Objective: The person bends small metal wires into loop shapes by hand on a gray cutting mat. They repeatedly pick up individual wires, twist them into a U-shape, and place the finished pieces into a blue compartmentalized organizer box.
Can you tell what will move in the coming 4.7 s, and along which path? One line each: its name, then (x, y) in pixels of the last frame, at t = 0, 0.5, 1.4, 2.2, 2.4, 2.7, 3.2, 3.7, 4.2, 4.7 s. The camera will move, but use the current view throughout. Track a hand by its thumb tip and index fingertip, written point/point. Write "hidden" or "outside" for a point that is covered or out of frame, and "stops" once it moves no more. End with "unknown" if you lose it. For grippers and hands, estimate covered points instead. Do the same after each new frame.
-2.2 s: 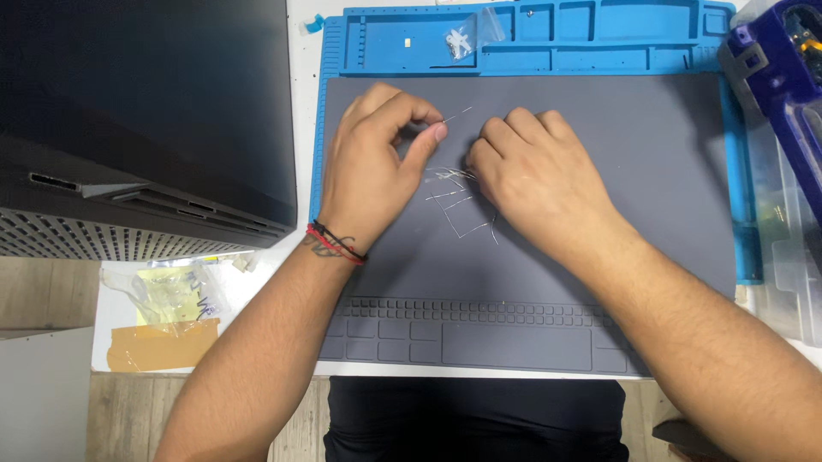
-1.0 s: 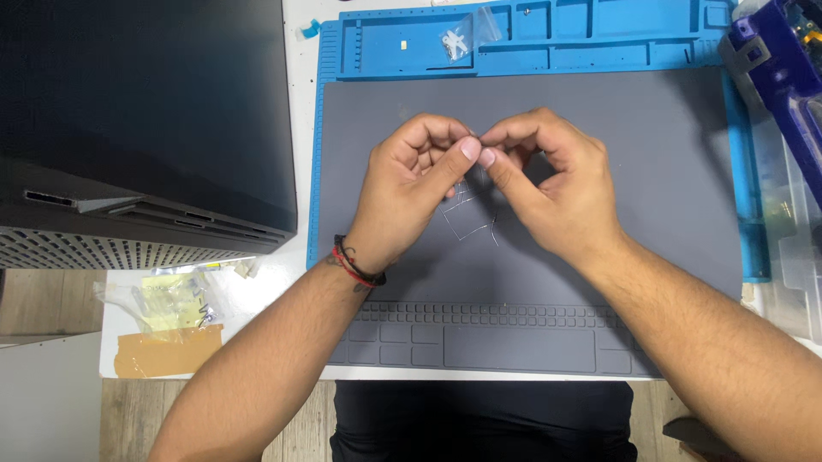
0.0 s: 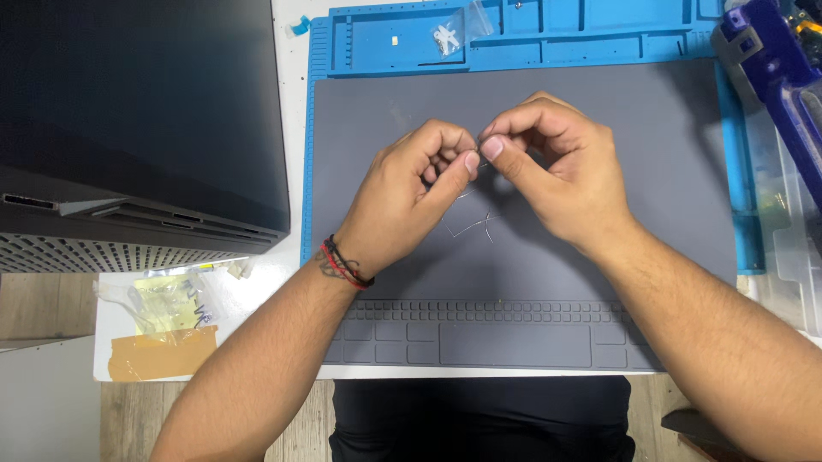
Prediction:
thin metal wire (resistor): (474, 150) (443, 131) (466, 132) (440, 122) (457, 127) (469, 134) (460, 138) (474, 140) (484, 146) (486, 155)
thin metal wire (resistor): (471, 161) (471, 161) (471, 137) hidden hidden hidden hidden hidden hidden hidden
left hand: (471, 163)/(471, 165) (436, 134)/(442, 131) (467, 137)/(463, 126) (435, 122)/(436, 119) (455, 134)/(456, 131) (464, 146)/(470, 141) (455, 140)/(470, 143) (468, 148)/(474, 153) (475, 163)/(484, 149) (479, 168)/(490, 172)
right hand: (488, 140)/(488, 141) (488, 155)/(483, 140) (472, 138)/(473, 136) (477, 140)/(481, 143) (476, 130)/(474, 136) (474, 140)/(500, 109) (460, 154)/(479, 113) (480, 141)/(472, 115) (482, 139)/(481, 138) (486, 140)/(486, 150)

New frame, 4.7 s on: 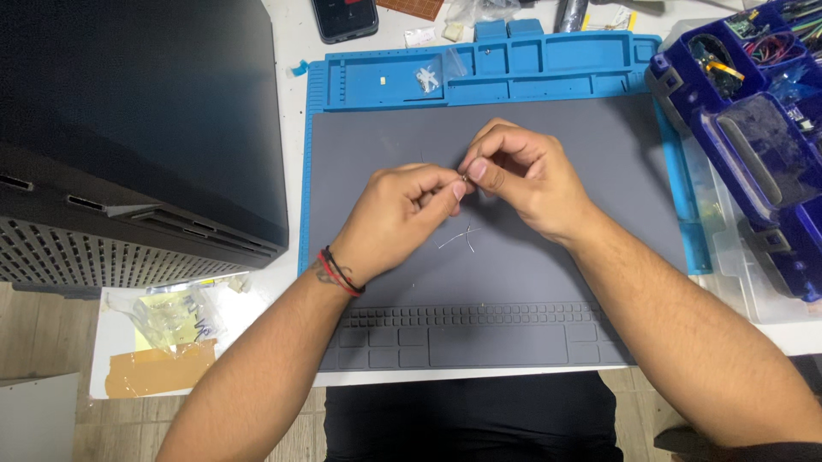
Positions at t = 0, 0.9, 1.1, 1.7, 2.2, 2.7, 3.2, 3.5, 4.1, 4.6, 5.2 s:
thin metal wire (resistor): (464, 177) outside hidden hidden hidden hidden hidden hidden hidden hidden hidden
thin metal wire (resistor): hidden hidden hidden (430, 180) (441, 178) (447, 178) (443, 179) (443, 178) (448, 174) (406, 157) (412, 137)
thin metal wire (resistor): hidden hidden hidden hidden hidden hidden hidden hidden hidden (424, 183) (443, 162)
left hand: (459, 188)/(468, 192) (454, 195)/(448, 207) (419, 171)/(409, 174) (423, 177)/(419, 174) (432, 176)/(419, 177) (439, 183)/(433, 178) (439, 183)/(436, 179) (434, 185)/(437, 180) (434, 179)/(436, 176) (397, 162)/(389, 163) (411, 148)/(412, 130)
right hand: (464, 164)/(464, 173) outside outside (473, 189)/(466, 177) (444, 193)/(444, 174) (452, 172)/(452, 172) (449, 175)/(451, 173) (457, 173)/(457, 171) (460, 165)/(461, 170) (430, 195)/(437, 185) (450, 167)/(450, 164)

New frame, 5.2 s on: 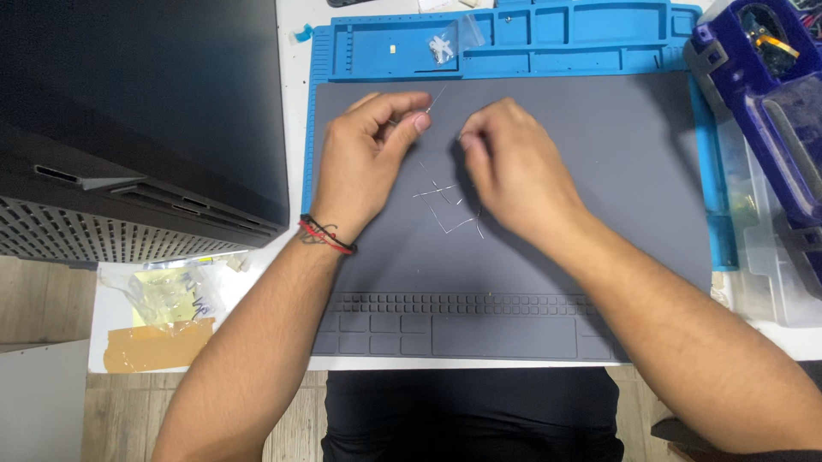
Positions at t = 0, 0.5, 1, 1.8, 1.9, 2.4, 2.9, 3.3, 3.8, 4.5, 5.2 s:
thin metal wire (resistor): (428, 109) (460, 128) (462, 139) (469, 146) (469, 147) (475, 158) (470, 151) (461, 158) (432, 134) (442, 123) (471, 152)
left hand: (426, 121)/(428, 100) (454, 135)/(455, 124) (456, 142)/(461, 137) (468, 153)/(464, 141) (469, 155)/(458, 142) (471, 159)/(458, 154) (458, 157)/(472, 147) (453, 164)/(459, 158) (423, 139)/(424, 137) (438, 139)/(439, 137) (472, 162)/(472, 147)
right hand: (467, 143)/(467, 139) (465, 131)/(476, 105) (473, 128)/(462, 99) (474, 144)/(470, 115) (474, 147)/(468, 117) (468, 163)/(468, 153) (477, 147)/(477, 143) (471, 155)/(470, 153) (474, 168)/(476, 151) (497, 140)/(491, 141) (470, 154)/(470, 118)

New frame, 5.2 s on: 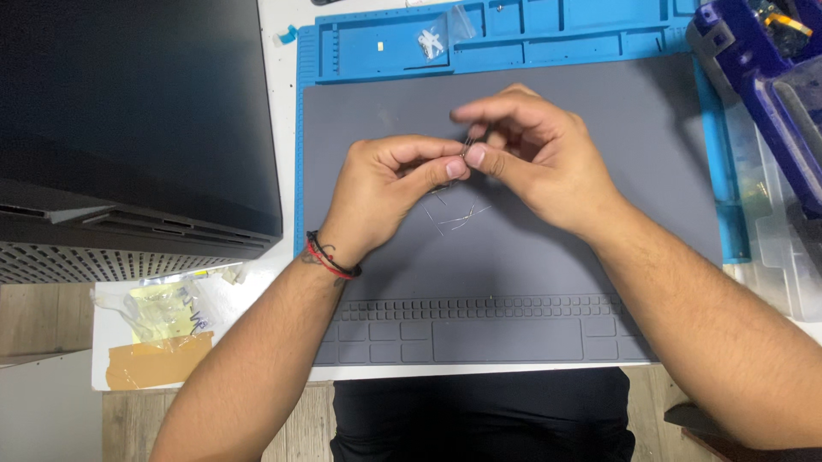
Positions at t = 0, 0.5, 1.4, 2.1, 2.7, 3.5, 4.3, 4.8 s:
thin metal wire (resistor): (464, 153) (429, 127) (460, 139) (459, 145) (460, 147) (421, 114) (467, 144) (454, 156)
thin metal wire (resistor): (460, 223) (467, 219) (467, 140) hidden hidden hidden hidden hidden
thin metal wire (resistor): hidden hidden (455, 207) (455, 207) (455, 207) (455, 207) (472, 142) hidden
left hand: (464, 164)/(465, 147) (422, 134)/(428, 135) (458, 150)/(463, 148) (455, 153)/(458, 157) (457, 156)/(460, 156) (415, 123)/(421, 121) (461, 152)/(464, 151) (450, 163)/(453, 160)
right hand: (463, 155)/(461, 118) (478, 211)/(475, 209) (472, 143)/(482, 125) (479, 139)/(477, 138) (475, 138)/(484, 148) (464, 174)/(462, 163) (477, 136)/(478, 142) (459, 160)/(477, 134)

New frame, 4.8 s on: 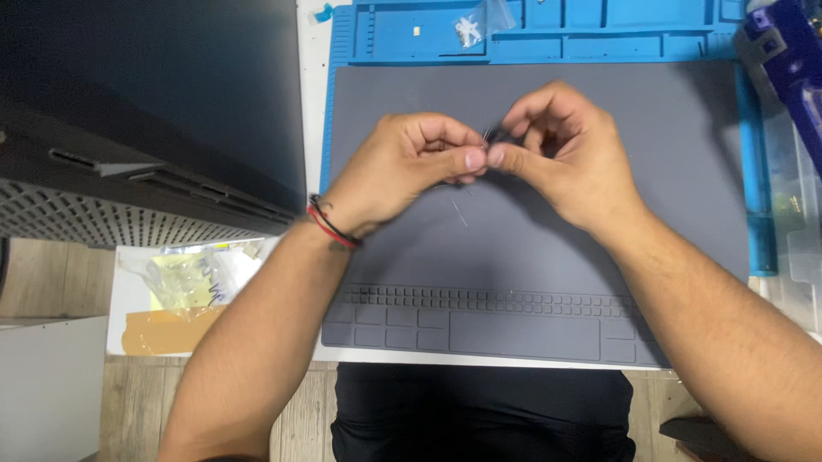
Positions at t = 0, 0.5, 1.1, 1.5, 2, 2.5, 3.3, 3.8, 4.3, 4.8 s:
thin metal wire (resistor): (485, 145) (444, 99) (479, 118) (483, 118) (473, 123) (448, 88) (492, 144) (496, 162) (505, 147) (549, 130)
thin metal wire (resistor): hidden (449, 176) (492, 118) hidden hidden hidden hidden hidden hidden hidden
thin metal wire (resistor): (459, 212) (459, 212) (459, 212) (459, 212) (459, 212) (450, 197) (500, 144) hidden hidden hidden
left hand: (483, 151)/(484, 149) (436, 106)/(440, 106) (476, 122)/(476, 117) (480, 130)/(482, 119) (467, 122)/(467, 131) (447, 96)/(450, 83) (492, 145)/(498, 136) (496, 170)/(504, 169) (497, 161)/(510, 151) (504, 169)/(517, 133)
right hand: (489, 149)/(511, 124) (464, 171)/(469, 172) (502, 117)/(499, 124) (494, 120)/(494, 123) (478, 149)/(489, 137) (462, 186)/(479, 202) (492, 146)/(498, 98) (493, 169)/(487, 146) (501, 155)/(497, 140) (572, 130)/(572, 114)

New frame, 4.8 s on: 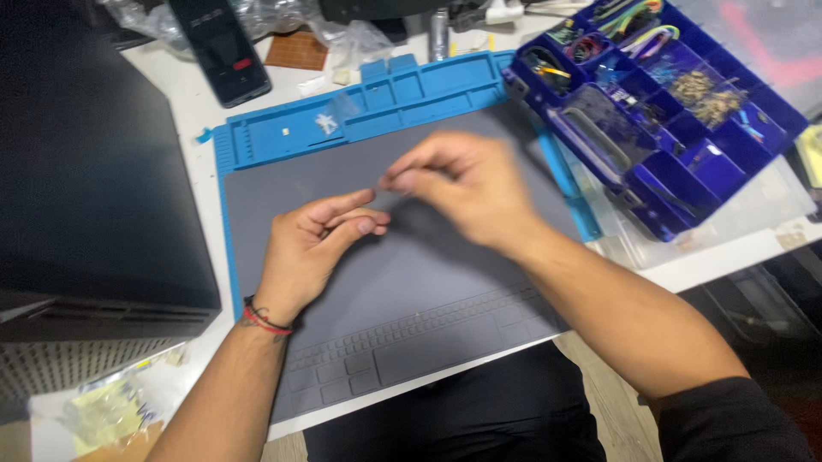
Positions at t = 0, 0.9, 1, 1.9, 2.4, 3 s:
thin metal wire (resistor): (384, 186) (700, 79) hidden hidden hidden hidden
gray work mat: (398, 254) (398, 254) (398, 254) (421, 249) (418, 249) (412, 258)
left hand: (374, 221)/(376, 192) (356, 213)/(363, 226) (357, 214)/(364, 226) (314, 191)/(279, 162) (315, 213)/(275, 182) (157, 316)/(209, 234)
right hand: (399, 182)/(396, 171) (723, 72)/(706, 73) (718, 75)/(709, 75) (475, 294)/(490, 216) (489, 285)/(494, 215) (569, 228)/(518, 168)

